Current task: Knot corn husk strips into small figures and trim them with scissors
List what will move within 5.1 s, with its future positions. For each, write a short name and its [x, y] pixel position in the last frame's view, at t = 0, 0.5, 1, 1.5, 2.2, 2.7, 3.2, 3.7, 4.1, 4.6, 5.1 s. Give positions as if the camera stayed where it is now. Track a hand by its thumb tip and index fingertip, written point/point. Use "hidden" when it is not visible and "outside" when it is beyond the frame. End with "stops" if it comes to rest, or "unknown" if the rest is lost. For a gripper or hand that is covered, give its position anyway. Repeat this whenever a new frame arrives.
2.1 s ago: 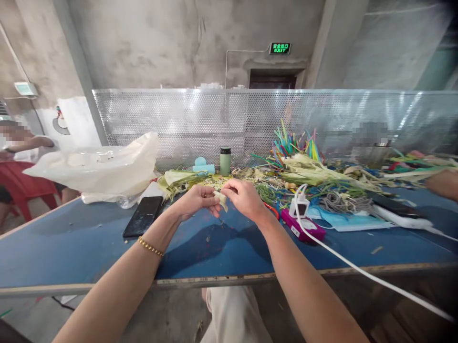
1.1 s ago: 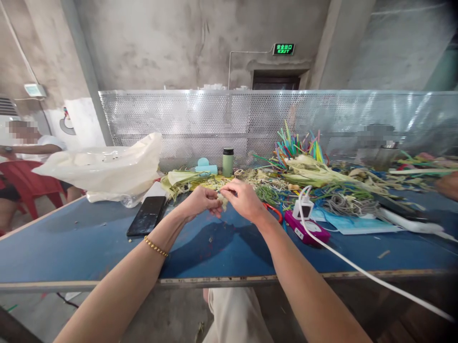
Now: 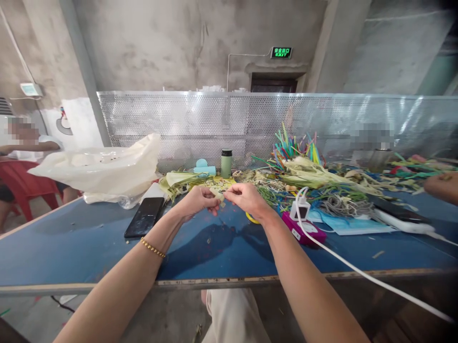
pale knotted corn husk strip: [220, 197] [222, 202] [219, 194] [215, 198] [215, 194] [214, 196] [219, 185] [219, 186] [219, 185] [220, 190] [220, 204]
left hand: [225, 202]/[221, 205] [225, 197]/[221, 206] [223, 195]/[219, 202] [223, 191]/[217, 201] [221, 185]/[211, 193] [220, 186]/[211, 197] [221, 191]/[216, 194] [225, 195]/[219, 199] [226, 198]/[219, 202] [220, 191]/[221, 190] [223, 200]/[221, 200]
right hand: [224, 194]/[230, 202] [223, 195]/[224, 201] [222, 190]/[222, 196] [219, 200]/[222, 201] [219, 196]/[219, 202] [218, 197]/[219, 202] [220, 190]/[221, 191] [219, 189]/[222, 190] [221, 187]/[222, 185] [213, 194]/[217, 192] [218, 195]/[221, 199]

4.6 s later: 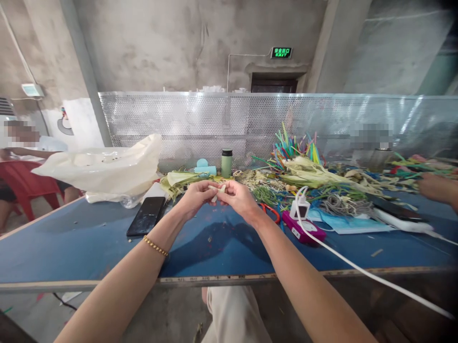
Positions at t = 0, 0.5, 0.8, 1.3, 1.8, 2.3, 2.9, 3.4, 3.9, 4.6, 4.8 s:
pale knotted corn husk strip: [221, 190] [221, 203] [222, 206] [221, 200] [217, 197] [217, 196] [221, 202] [222, 204] [218, 198] stops
left hand: [221, 191]/[221, 190] [223, 200]/[221, 200] [223, 203]/[217, 204] [220, 198]/[216, 201] [222, 197]/[215, 200] [220, 195]/[213, 198] [226, 204]/[221, 203] [227, 203]/[221, 205] [224, 197]/[225, 200] [222, 194]/[217, 199] [222, 193]/[217, 197]
right hand: [213, 194]/[218, 192] [218, 195]/[222, 199] [218, 197]/[219, 201] [221, 192]/[221, 200] [219, 200]/[219, 205] [221, 198]/[221, 202] [220, 196]/[221, 199] [222, 196]/[221, 199] [222, 191]/[223, 194] [218, 196]/[220, 199] [218, 195]/[220, 197]

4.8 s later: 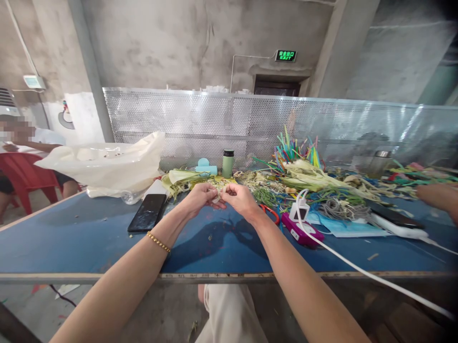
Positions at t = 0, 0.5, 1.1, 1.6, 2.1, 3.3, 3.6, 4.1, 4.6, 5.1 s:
pale knotted corn husk strip: [219, 195] [219, 194] [219, 192] [225, 198] [228, 203] [220, 196] [219, 195] [219, 192] stops
left hand: [223, 192]/[218, 196] [223, 190]/[216, 192] [221, 189]/[215, 189] [226, 194]/[224, 196] [228, 201]/[224, 204] [225, 198]/[220, 199] [222, 197]/[218, 200] [221, 192]/[222, 193] [220, 190]/[217, 189] [223, 194]/[219, 196]

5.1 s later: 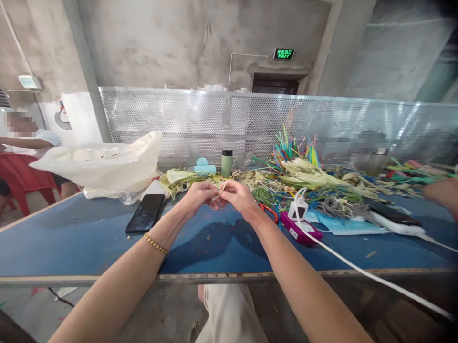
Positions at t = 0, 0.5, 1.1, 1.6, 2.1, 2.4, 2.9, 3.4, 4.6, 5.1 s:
pale knotted corn husk strip: [220, 190] [217, 190] [211, 185] [214, 185] [214, 188] [214, 190] [218, 196] [217, 195] [221, 200] [221, 202]
left hand: [221, 194]/[218, 196] [220, 192]/[219, 189] [215, 181]/[210, 184] [222, 189]/[219, 188] [221, 188]/[217, 191] [220, 189]/[217, 191] [225, 198]/[220, 196] [222, 193]/[218, 197] [224, 200]/[221, 202] [226, 202]/[221, 203]
right hand: [218, 193]/[223, 193] [217, 192]/[221, 192] [213, 192]/[216, 196] [217, 195]/[220, 202] [219, 199]/[219, 205] [224, 184]/[226, 193] [223, 194]/[220, 198] [222, 194]/[220, 197] [220, 192]/[221, 196] [223, 189]/[223, 195]

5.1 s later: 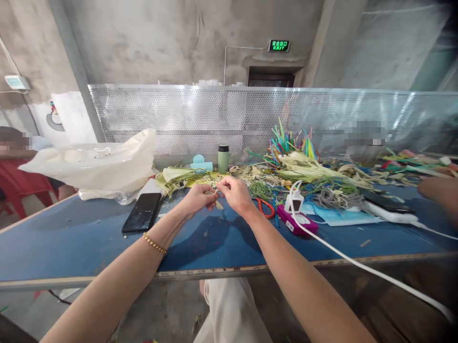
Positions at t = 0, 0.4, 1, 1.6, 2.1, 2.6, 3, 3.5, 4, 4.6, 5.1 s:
pale knotted corn husk strip: [218, 198] [217, 187] [214, 183] [217, 183] [218, 186] [217, 185] stops
left hand: [222, 198]/[218, 199] [217, 194]/[215, 182] [218, 189]/[213, 186] [222, 191]/[214, 190] [225, 194]/[216, 193] [221, 189]/[217, 191] [223, 193]/[217, 193] [219, 189]/[218, 189] unknown

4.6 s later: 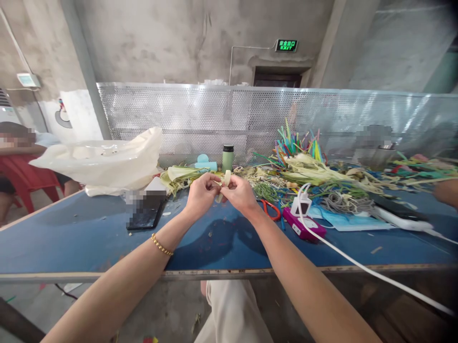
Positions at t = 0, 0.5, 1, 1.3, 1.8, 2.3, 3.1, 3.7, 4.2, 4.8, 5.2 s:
left hand: [220, 189]/[221, 183] [220, 180]/[219, 183] [227, 187]/[224, 191] [228, 189]/[223, 192] [227, 191]/[224, 193] [223, 189]/[221, 190] [223, 189]/[220, 193] [225, 189]/[226, 189] [223, 184]/[218, 187] [223, 188]/[218, 192] [224, 185]/[218, 193]
right hand: [223, 189]/[223, 188] [221, 181]/[225, 187] [223, 181]/[228, 186] [223, 182]/[227, 188] [223, 183]/[227, 188] [225, 180]/[228, 185] [227, 191]/[225, 189] [226, 187]/[228, 185] [221, 184]/[223, 193] [219, 190]/[225, 195] [219, 189]/[225, 193]

